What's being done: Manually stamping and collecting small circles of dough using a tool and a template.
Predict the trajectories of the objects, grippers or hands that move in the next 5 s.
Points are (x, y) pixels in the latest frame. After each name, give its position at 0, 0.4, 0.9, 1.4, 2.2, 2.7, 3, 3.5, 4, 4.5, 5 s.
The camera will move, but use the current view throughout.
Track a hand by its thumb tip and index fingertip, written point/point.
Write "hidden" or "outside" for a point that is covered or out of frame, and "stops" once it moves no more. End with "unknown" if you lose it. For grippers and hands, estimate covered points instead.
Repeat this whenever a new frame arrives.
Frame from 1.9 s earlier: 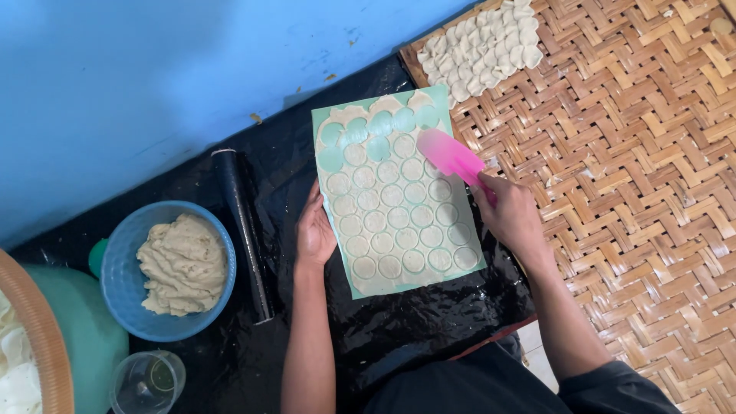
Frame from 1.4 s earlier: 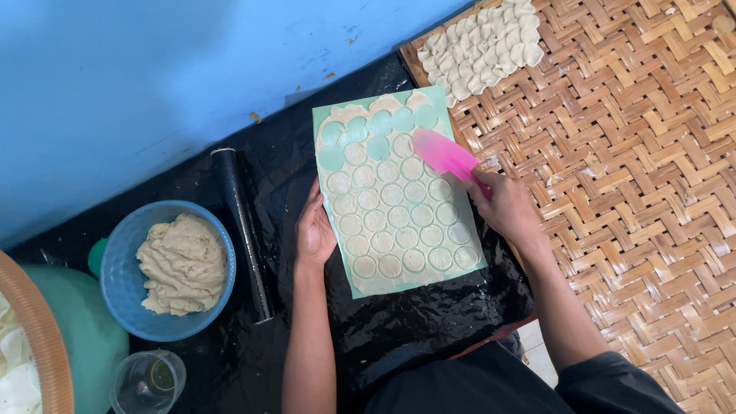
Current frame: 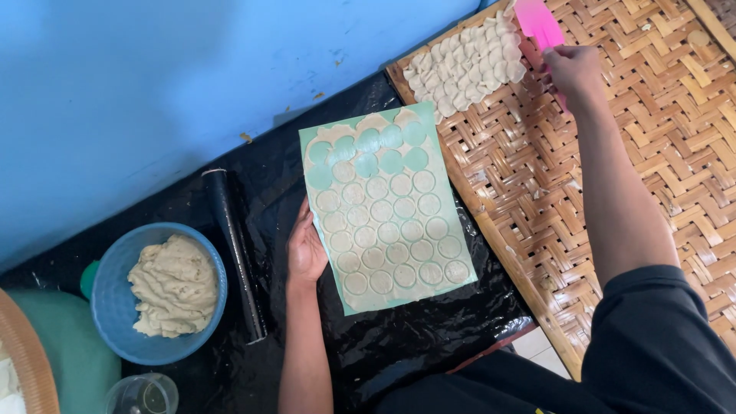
pink spatula: (542, 26) (553, 31) (470, 116) (467, 193) (457, 197) (526, 97) (545, 41) (546, 38) (554, 42) (518, 76) (447, 188)
small dough circle: (424, 181) (424, 181) (424, 181) (424, 181) (422, 182) (507, 68) (516, 20) (517, 19) (513, 31) stops
right hand: (547, 50)/(540, 60) (556, 57)/(560, 59) (489, 148)/(492, 142) (487, 224)/(491, 212) (481, 224)/(479, 218) (535, 131)/(527, 142) (553, 68)/(546, 78) (553, 63)/(548, 77) (558, 65)/(559, 76) (533, 108)/(540, 112) (470, 218)/(476, 205)

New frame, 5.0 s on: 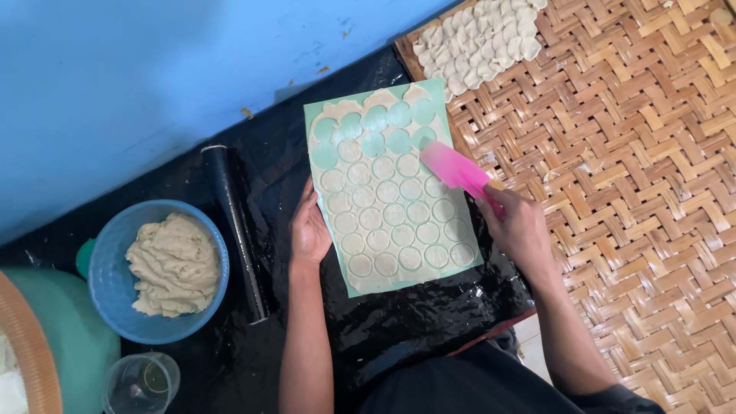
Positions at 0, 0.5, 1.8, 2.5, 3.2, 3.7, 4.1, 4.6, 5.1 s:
pink spatula: (458, 170) (454, 171) (576, 33) (583, 38) (432, 174) (430, 176) (421, 179) (524, 91) (573, 46)
small dough circle: (408, 164) (408, 164) (552, 6) (539, 19) (539, 19) (539, 19) (539, 19) (539, 19) hidden
small dough circle: (384, 168) (384, 168) (384, 168) (384, 168) (384, 168) (384, 168) (385, 167) (503, 60) (544, 22)
right hand: (480, 202)/(487, 188) (478, 199)/(481, 186) (577, 67)/(568, 76) (591, 74)/(595, 73) (458, 205)/(462, 191) (451, 206)/(454, 195) (450, 205)/(453, 195) (535, 127)/(528, 128) (577, 79)/(571, 88)

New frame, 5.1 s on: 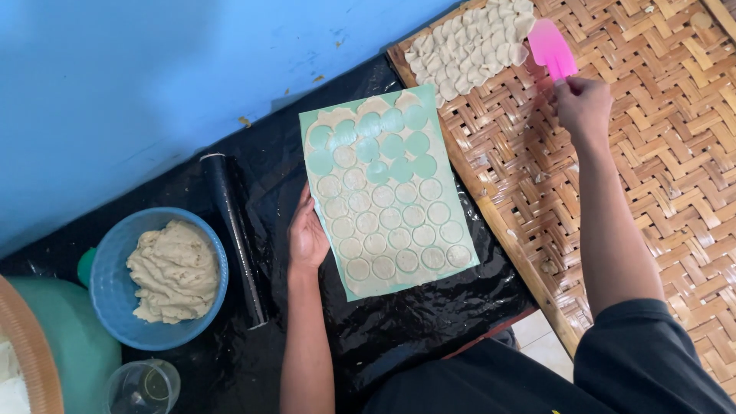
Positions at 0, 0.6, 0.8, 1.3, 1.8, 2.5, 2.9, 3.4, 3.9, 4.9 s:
pink spatula: (553, 51) (547, 60) (439, 146) (395, 177) (390, 183) (526, 87) (554, 62) (568, 75) (398, 156) (377, 164)
small dough circle: (354, 179) (354, 179) (354, 179) (354, 179) (353, 178) (513, 55) (527, 47) stops
right hand: (559, 82)/(554, 90) (557, 97)/(560, 100) (469, 176)/(472, 164) (423, 205)/(424, 192) (419, 207)/(421, 194) (531, 124)/(528, 122) (559, 98)/(555, 98) (569, 106)/(575, 108) (429, 184)/(430, 172) (410, 189)/(408, 184)

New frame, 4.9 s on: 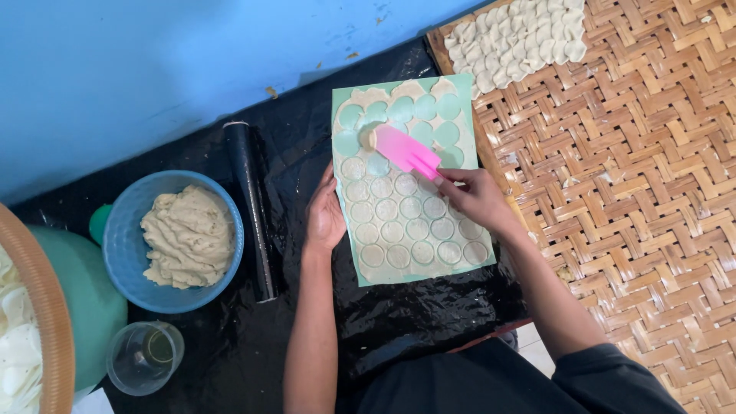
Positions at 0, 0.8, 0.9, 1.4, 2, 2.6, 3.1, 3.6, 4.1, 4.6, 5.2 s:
pink spatula: (407, 152) (632, 9) (631, 5) (626, 8) (587, 24) (398, 169) (398, 176) (399, 172) (402, 161) (398, 172) (388, 177)
right hand: (439, 182)/(435, 176) (638, 40)/(632, 50) (635, 29)/(632, 37) (633, 29)/(634, 36) (591, 74)/(591, 74) (426, 199)/(428, 185) (427, 202)/(429, 190) (427, 203)/(429, 188) (425, 194)/(428, 181) (423, 202)/(424, 189) (420, 207)/(418, 198)

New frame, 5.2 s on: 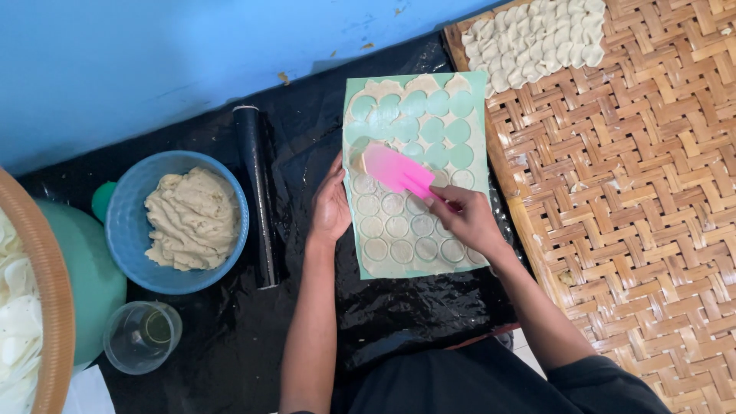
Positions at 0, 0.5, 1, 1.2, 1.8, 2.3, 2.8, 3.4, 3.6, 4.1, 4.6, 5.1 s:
pink spatula: (399, 170) (485, 122) (648, 20) (645, 10) (661, 16) (502, 126) (422, 176) (414, 174) (410, 174) (426, 157) (636, 52) (638, 36)
green sheet with stamped dough: (416, 175) (421, 174) (423, 179) (422, 181) (421, 177) (423, 163) (423, 159) (425, 157) (425, 157) (424, 158) stops
small dough circle: (361, 162) (459, 89) outside outside outside outside hidden hidden hidden hidden hidden hidden
small dough circle: (365, 184) (365, 184) (365, 184) (365, 184) (365, 184) (365, 184) (365, 184) (365, 184) (365, 184) (391, 138) (622, 18) (616, 17)
left hand: (340, 169)/(351, 146) (342, 170)/(353, 146) (344, 170)/(354, 146) (344, 171)/(353, 147) (342, 170)/(353, 146) (344, 153)/(356, 132) stops
right hand: (429, 202)/(428, 193) (504, 164)/(498, 157) (645, 53)/(637, 61) (645, 42)/(637, 49) (663, 55)/(669, 52) (522, 164)/(530, 156) (443, 211)/(448, 199) (434, 205)/(437, 191) (431, 204)/(435, 192) (451, 197)/(446, 187) (631, 89)/(622, 91) (633, 68)/(625, 72)

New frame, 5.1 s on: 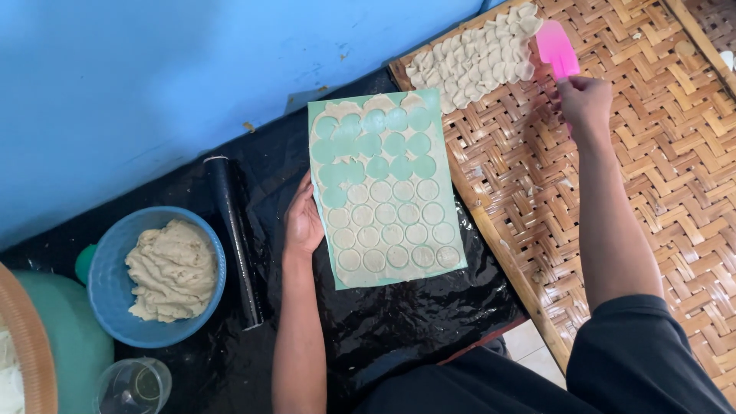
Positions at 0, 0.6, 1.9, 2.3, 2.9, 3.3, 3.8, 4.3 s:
pink spatula: (558, 52) (568, 59) (468, 194) (465, 198) (478, 173) (575, 63) (565, 73) (482, 136)
small dough circle: (427, 189) (427, 189) (427, 189) (427, 189) (445, 155) (549, 41) hidden hidden
right hand: (559, 79)/(554, 83) (574, 91)/(580, 87) (487, 228)/(494, 214) (488, 230)/(491, 216) (499, 212)/(498, 202) (576, 93)/(582, 89) (572, 102)/(576, 99) (509, 166)/(511, 155)

